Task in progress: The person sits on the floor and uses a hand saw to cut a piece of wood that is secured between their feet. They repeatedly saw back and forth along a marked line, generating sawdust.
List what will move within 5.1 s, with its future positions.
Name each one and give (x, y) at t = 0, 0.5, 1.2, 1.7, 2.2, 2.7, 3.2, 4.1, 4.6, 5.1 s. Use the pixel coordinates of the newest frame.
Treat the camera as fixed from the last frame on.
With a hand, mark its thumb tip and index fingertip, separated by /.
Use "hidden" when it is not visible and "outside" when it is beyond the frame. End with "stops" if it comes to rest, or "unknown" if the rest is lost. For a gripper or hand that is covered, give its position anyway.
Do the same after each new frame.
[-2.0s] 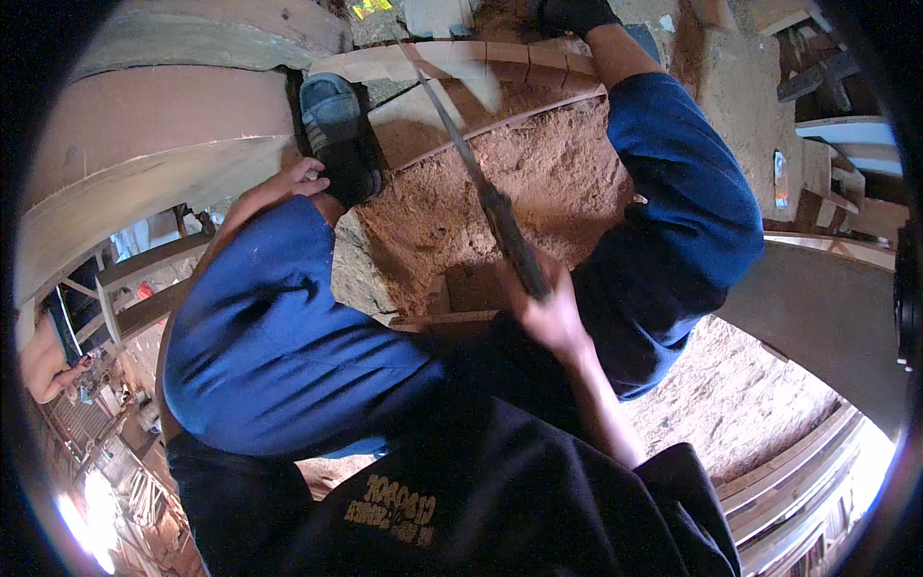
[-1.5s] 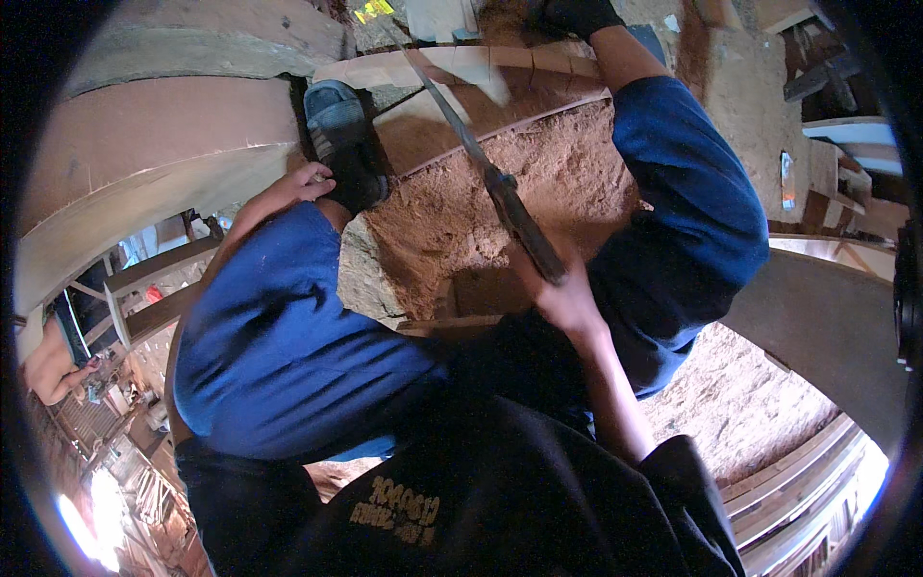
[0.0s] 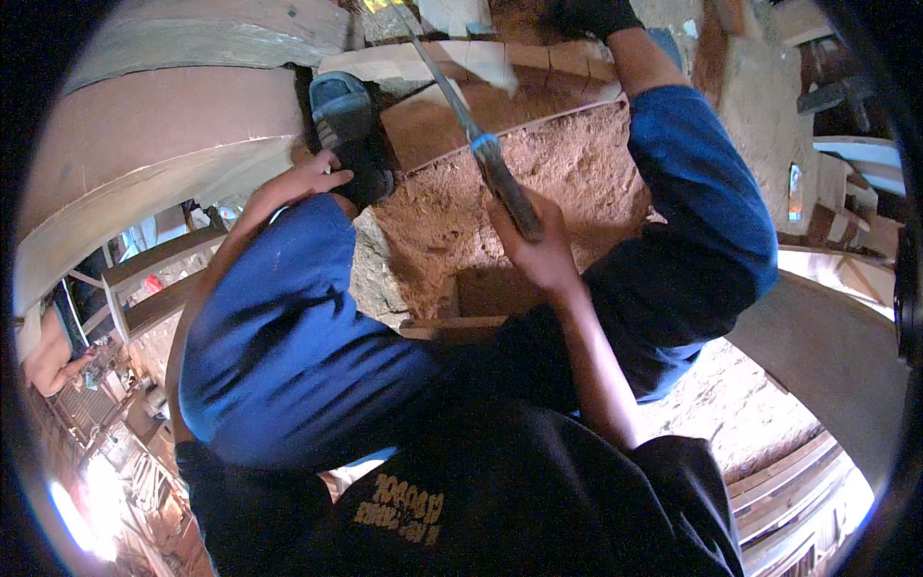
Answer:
hand saw with wooden handle: (475, 136) (490, 164) (486, 124) (495, 172) (497, 174) (510, 180) (507, 198) (521, 238) (504, 227) (502, 175)
left hand: (348, 177)/(335, 167) (356, 175)/(341, 164) (360, 171)/(344, 165) (367, 172)/(351, 162) (351, 171)/(340, 161) (348, 163)/(342, 155) stops
right hand: (495, 219)/(502, 221) (505, 237)/(514, 243) (493, 199)/(501, 206) (509, 231)/(517, 235) (516, 254)/(519, 258) (518, 278)/(523, 283) (523, 291)/(526, 289) (525, 316)/(528, 316) (523, 310)/(527, 307) (525, 266)/(528, 272)

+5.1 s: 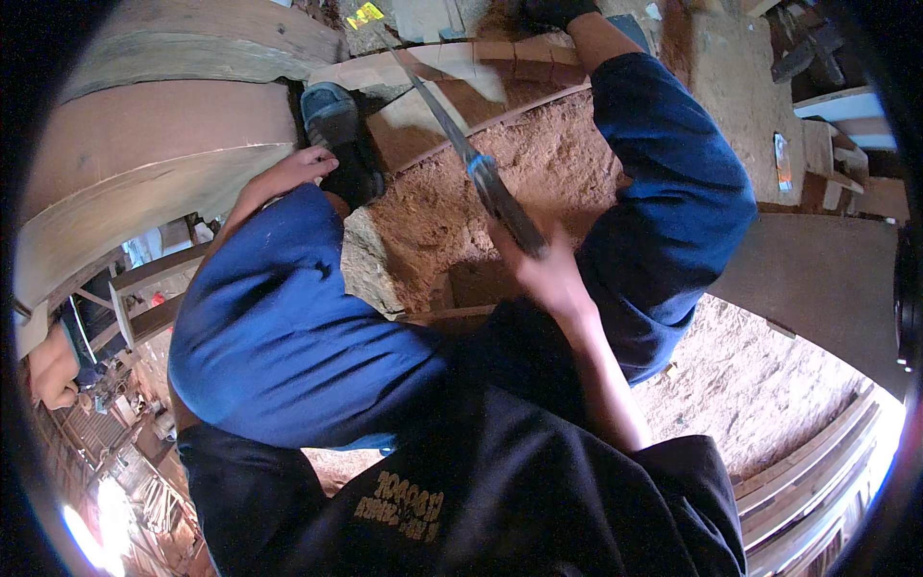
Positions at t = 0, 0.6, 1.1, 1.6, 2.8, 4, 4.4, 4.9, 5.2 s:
hand saw with wooden handle: (470, 156) (487, 199) (506, 203) (477, 173) (472, 182) (492, 197) (493, 188) (475, 156) (483, 170)
right hand: (501, 239)/(505, 246) (510, 279)/(513, 281) (520, 279)/(528, 287) (501, 261)/(506, 258) (511, 261)/(514, 263) (515, 282)/(521, 284) (517, 269)/(523, 271) (512, 239)/(520, 248) (525, 245)/(532, 257)

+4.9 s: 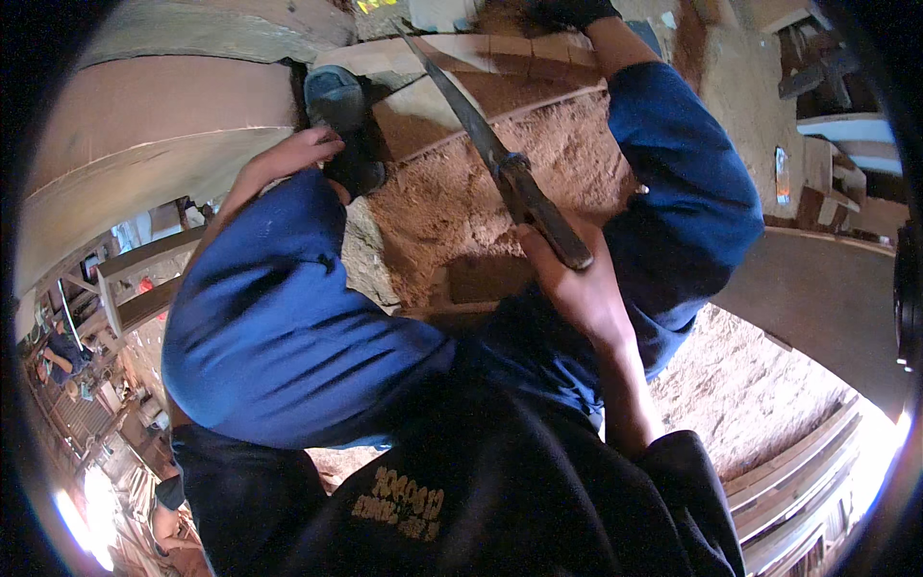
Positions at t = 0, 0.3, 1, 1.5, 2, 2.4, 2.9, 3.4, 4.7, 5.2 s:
hand saw with wooden handle: (495, 153) (504, 168) (518, 200) (531, 179) (505, 169) (504, 180) (508, 204) (521, 217) (484, 175) (482, 157)
left hand: (343, 143)/(341, 145) (343, 148)/(341, 145) (378, 161)/(351, 164) (379, 164)/(340, 159) (377, 157)/(330, 148) (377, 158)/(338, 144) (377, 154)/(331, 143) (368, 158)/(336, 135) (369, 157)/(330, 145) (360, 166)/(328, 157)
right hand: (528, 240)/(534, 249) (543, 248)/(547, 260) (557, 309)/(572, 315) (562, 282)/(574, 292) (536, 270)/(545, 282) (525, 280)/(535, 285) (527, 289)/(537, 296) (533, 291)/(535, 292) (510, 257)/(514, 262) (503, 250)/(509, 258)

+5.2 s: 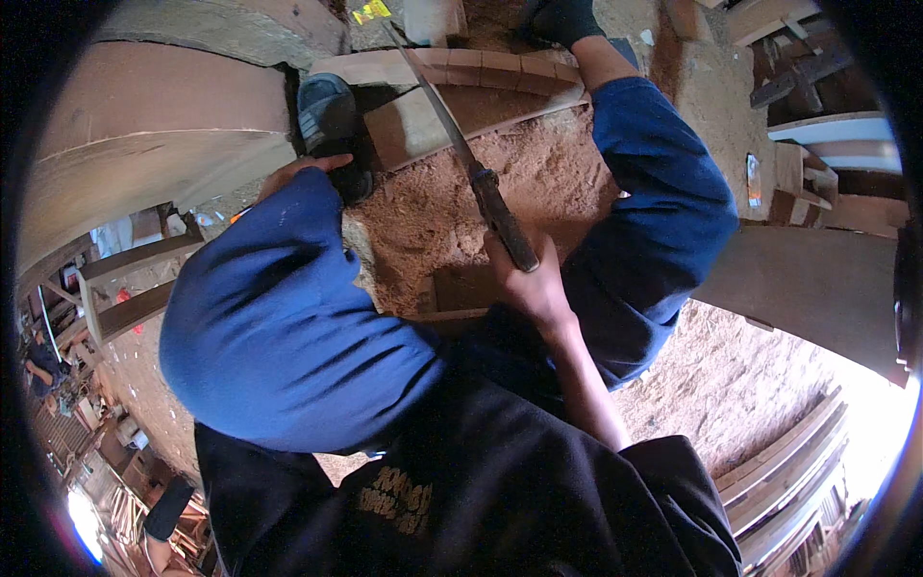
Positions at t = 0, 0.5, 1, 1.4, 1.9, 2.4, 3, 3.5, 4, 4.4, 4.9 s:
hand saw with wooden handle: (472, 166) (490, 209) (502, 223) (501, 222) (485, 201) (475, 168) (493, 206) (524, 218) (520, 234) (498, 204) (524, 230)
left hand: (343, 178)/(309, 170) (336, 182)/(309, 178) (336, 191)/(313, 190) (330, 178)/(310, 180) (318, 176)/(299, 183) (431, 433)/(413, 360) (525, 475)/(549, 444) (553, 442)/(584, 422) (580, 466)/(652, 451) (562, 483)/(644, 458) (564, 488)/(654, 470)
right hand: (493, 255)/(498, 263) (505, 277)/(505, 274) (514, 288)/(513, 289) (515, 297)/(513, 289) (504, 278)/(506, 281) (500, 252)/(506, 258) (515, 284)/(522, 290) (540, 288)/(544, 295) (543, 309)/(547, 314) (526, 278)/(525, 278) (545, 311)/(546, 311)

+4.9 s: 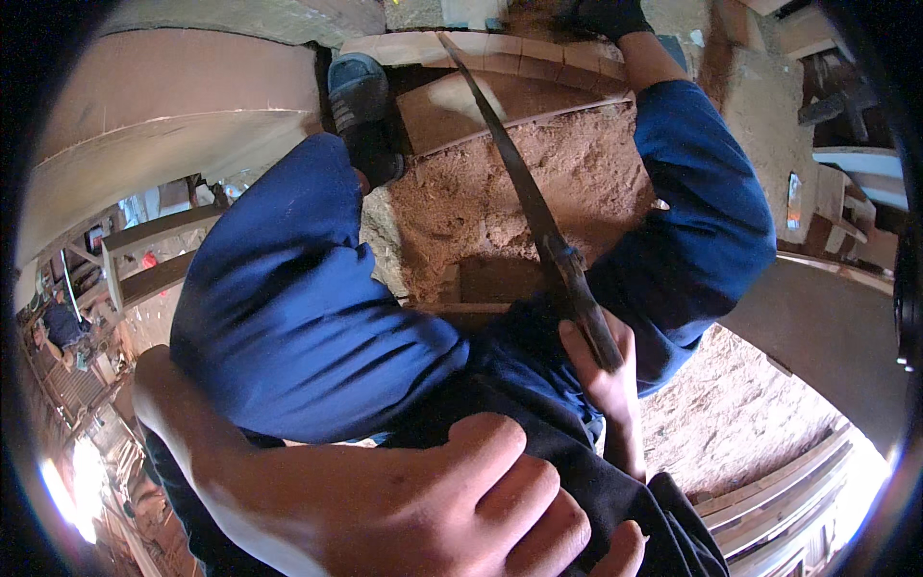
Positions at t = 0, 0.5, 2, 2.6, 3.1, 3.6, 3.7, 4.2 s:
hand saw with wooden handle: (547, 235) (532, 229) (505, 181) (522, 228) (517, 215) (503, 168) (490, 149) (496, 174)
left hand: (544, 534)/(632, 537) (552, 554)/(620, 539) (552, 545)/(615, 511) outside/(594, 549) (523, 567)/(602, 558) (539, 555)/(624, 551) (539, 564)/(626, 561) outside/(620, 565)
right hand: (562, 324)/(564, 323) (549, 308)/(552, 309) (530, 270)/(529, 269) (532, 305)/(534, 299) (531, 291)/(531, 288) (523, 255)/(524, 249) (516, 240)/(518, 240) (520, 261)/(520, 263)

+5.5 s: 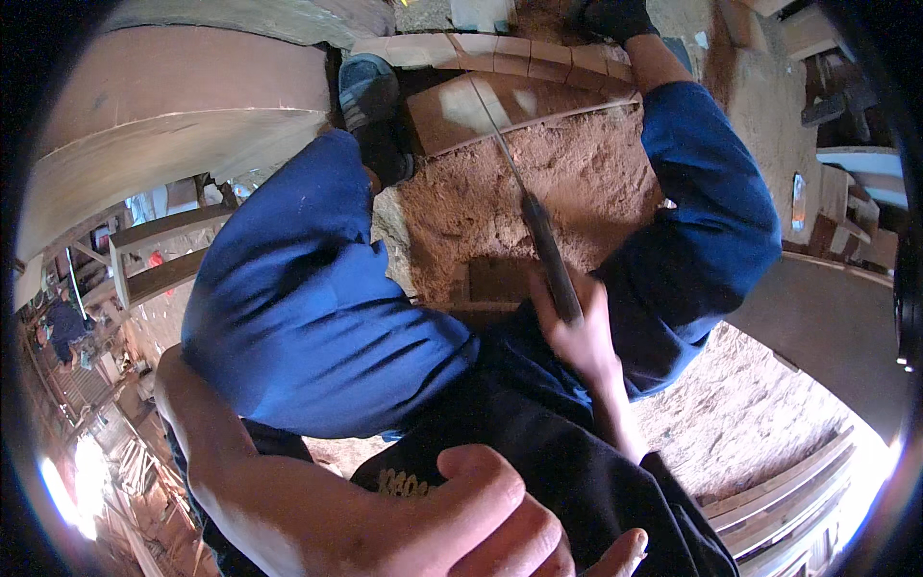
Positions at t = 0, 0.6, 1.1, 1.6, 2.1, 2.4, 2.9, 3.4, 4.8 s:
hand saw with wooden handle: (525, 195) (532, 212) (521, 189) (517, 151) (516, 161) (515, 164) (519, 152) (516, 157) (543, 223)
left hand: (538, 481)/(627, 495) (506, 492)/(624, 540) (510, 525)/(618, 547) (518, 536)/(618, 546) unknown
right hand: (537, 288)/(540, 275) (542, 290)/(545, 287) (538, 271)/(539, 272) (535, 241)/(537, 246) (531, 245)/(533, 249) (530, 259)/(535, 259) (533, 241)/(533, 238) (536, 235)/(539, 240) (557, 310)/(558, 305)

